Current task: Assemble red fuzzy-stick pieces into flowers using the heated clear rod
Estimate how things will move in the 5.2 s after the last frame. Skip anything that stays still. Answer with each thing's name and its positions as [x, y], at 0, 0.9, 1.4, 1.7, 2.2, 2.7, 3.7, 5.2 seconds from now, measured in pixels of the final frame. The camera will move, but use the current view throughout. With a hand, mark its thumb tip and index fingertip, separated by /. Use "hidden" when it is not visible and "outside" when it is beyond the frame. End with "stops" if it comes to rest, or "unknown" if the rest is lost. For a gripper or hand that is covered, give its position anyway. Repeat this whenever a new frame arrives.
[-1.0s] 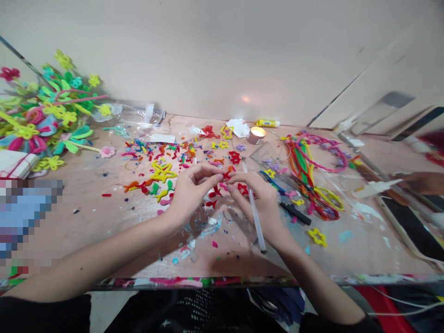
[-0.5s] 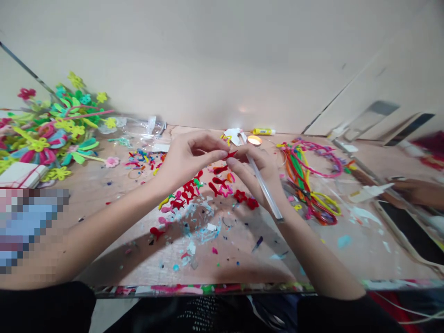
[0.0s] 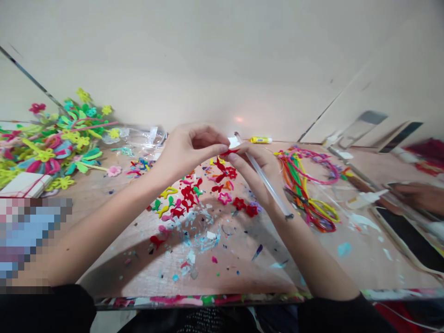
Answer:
clear glue rod: [266, 184] [257, 173] [248, 175] [250, 173] [250, 175] [247, 174] [245, 180] [240, 172]
red fuzzy-stick piece: [231, 152] [228, 144] [224, 151] [223, 151] [220, 153] [220, 154] [216, 159] [216, 152]
left hand: [228, 149]/[228, 148] [223, 143]/[222, 131] [222, 149]/[220, 141] [222, 149]/[220, 143] [221, 148]/[218, 143] [222, 150]/[219, 143] [216, 158]/[213, 163] [215, 150]/[210, 151]
right hand: [227, 153]/[228, 162] [217, 166]/[224, 158] [213, 161]/[218, 159] [218, 153]/[220, 161] [217, 154]/[218, 162] [216, 156]/[217, 162] [212, 163]/[212, 165] [205, 169]/[225, 160]

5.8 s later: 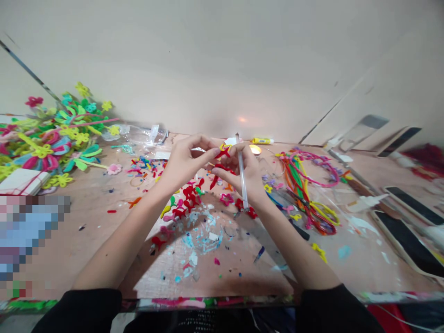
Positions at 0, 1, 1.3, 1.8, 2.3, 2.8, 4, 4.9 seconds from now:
clear glue rod: [241, 172] [248, 173] [246, 171] [249, 170] [251, 173] [250, 173] [247, 170] [251, 170]
red fuzzy-stick piece: [223, 153] [218, 149] [212, 147] [219, 153] [222, 158] [222, 158] [223, 156] [228, 157]
left hand: [221, 150]/[217, 153] [215, 146]/[211, 149] [210, 145]/[206, 147] [216, 152]/[212, 155] [220, 157]/[219, 157] [220, 157]/[216, 162] [222, 157]/[219, 161] [225, 157]/[224, 156]
right hand: [211, 170]/[230, 159] [216, 164]/[228, 163] [218, 163]/[229, 159] [222, 159]/[235, 156] [222, 158]/[238, 158] [221, 159]/[237, 159] [218, 162]/[234, 160] [222, 160]/[239, 159]

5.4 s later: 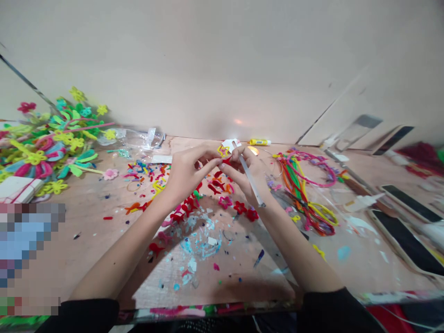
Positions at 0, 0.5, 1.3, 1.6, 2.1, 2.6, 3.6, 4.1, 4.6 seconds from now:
clear glue rod: [248, 174] [254, 174] [255, 174] [256, 173] [250, 172] [254, 172] [271, 146] [269, 157] [270, 159]
red fuzzy-stick piece: [225, 161] [224, 159] [222, 161] [221, 160] [218, 160] [221, 158] [214, 148] [211, 157] [213, 159]
left hand: [220, 160]/[221, 160] [222, 163]/[223, 159] [222, 165]/[222, 163] [220, 162]/[222, 160] [220, 164]/[220, 161] [224, 164]/[222, 163] [214, 152]/[212, 156] [212, 160]/[209, 165] [213, 161]/[211, 165]
right hand: [218, 164]/[236, 163] [222, 161]/[240, 161] [222, 162]/[235, 162] [223, 160]/[234, 160] [221, 160]/[236, 158] [224, 158]/[241, 159] [277, 126]/[274, 141] [263, 149]/[261, 150] [263, 151]/[261, 152]

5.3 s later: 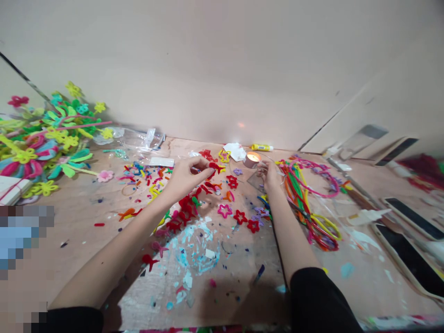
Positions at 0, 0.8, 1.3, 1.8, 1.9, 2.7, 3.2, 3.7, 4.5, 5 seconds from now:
clear glue rod: hidden [272, 166] [274, 161] [276, 155] [279, 151] [284, 140] [273, 161] [271, 175] [267, 177] [266, 178]

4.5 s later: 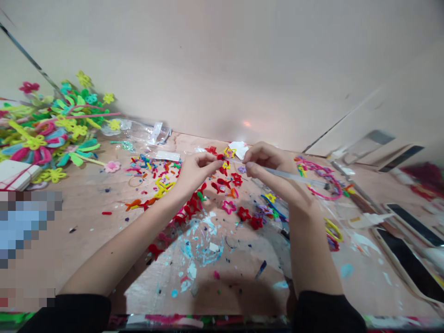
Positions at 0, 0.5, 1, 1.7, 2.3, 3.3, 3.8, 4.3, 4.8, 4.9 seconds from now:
clear glue rod: [279, 173] [278, 174] [280, 183] [277, 195] [281, 186] [285, 183] [305, 191] [302, 185] stops
red fuzzy-stick piece: [221, 158] [222, 158] [223, 160] [224, 162] [227, 163] [240, 166] [249, 175] [250, 180] [253, 183] [253, 182]
left hand: [224, 163]/[220, 166] [224, 162]/[221, 165] [225, 165]/[221, 167] [226, 168]/[222, 170] [228, 168]/[224, 171] [245, 172]/[237, 170] [252, 179]/[247, 182] [248, 184]/[244, 186] stops
right hand: [244, 164]/[246, 165] [245, 166]/[245, 166] [246, 170]/[245, 171] [245, 177]/[242, 178] [261, 163]/[254, 165] [250, 166]/[246, 170] [261, 173]/[257, 181] [262, 178]/[257, 184] [265, 181]/[260, 186] [265, 181]/[260, 186]

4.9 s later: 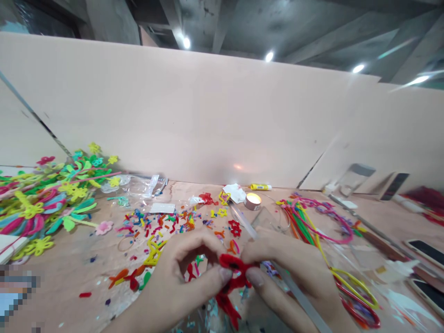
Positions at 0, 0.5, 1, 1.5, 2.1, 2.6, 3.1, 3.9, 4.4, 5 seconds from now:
clear glue rod: [281, 271] [280, 270] [283, 259] [272, 264] [267, 263] [264, 265] stops
red fuzzy-stick piece: [234, 265] [234, 266] [228, 248] [224, 239] [225, 241] [225, 242] [220, 237] [222, 237] [227, 242] [226, 242]
left hand: [230, 266]/[227, 271] [233, 270]/[228, 276] [227, 253]/[220, 259] [216, 243]/[218, 252] [215, 245]/[219, 252] [215, 245]/[221, 252] [213, 241]/[218, 250] [213, 242]/[219, 251] [215, 244]/[224, 255] [215, 244]/[221, 255]
right hand: [245, 264]/[240, 273] [246, 264]/[240, 273] [247, 243]/[242, 248] [245, 249]/[238, 254] [245, 242]/[234, 251] [242, 240]/[232, 252] [242, 244]/[231, 253] [243, 246]/[232, 256] [242, 243]/[231, 251] [242, 243]/[231, 254]

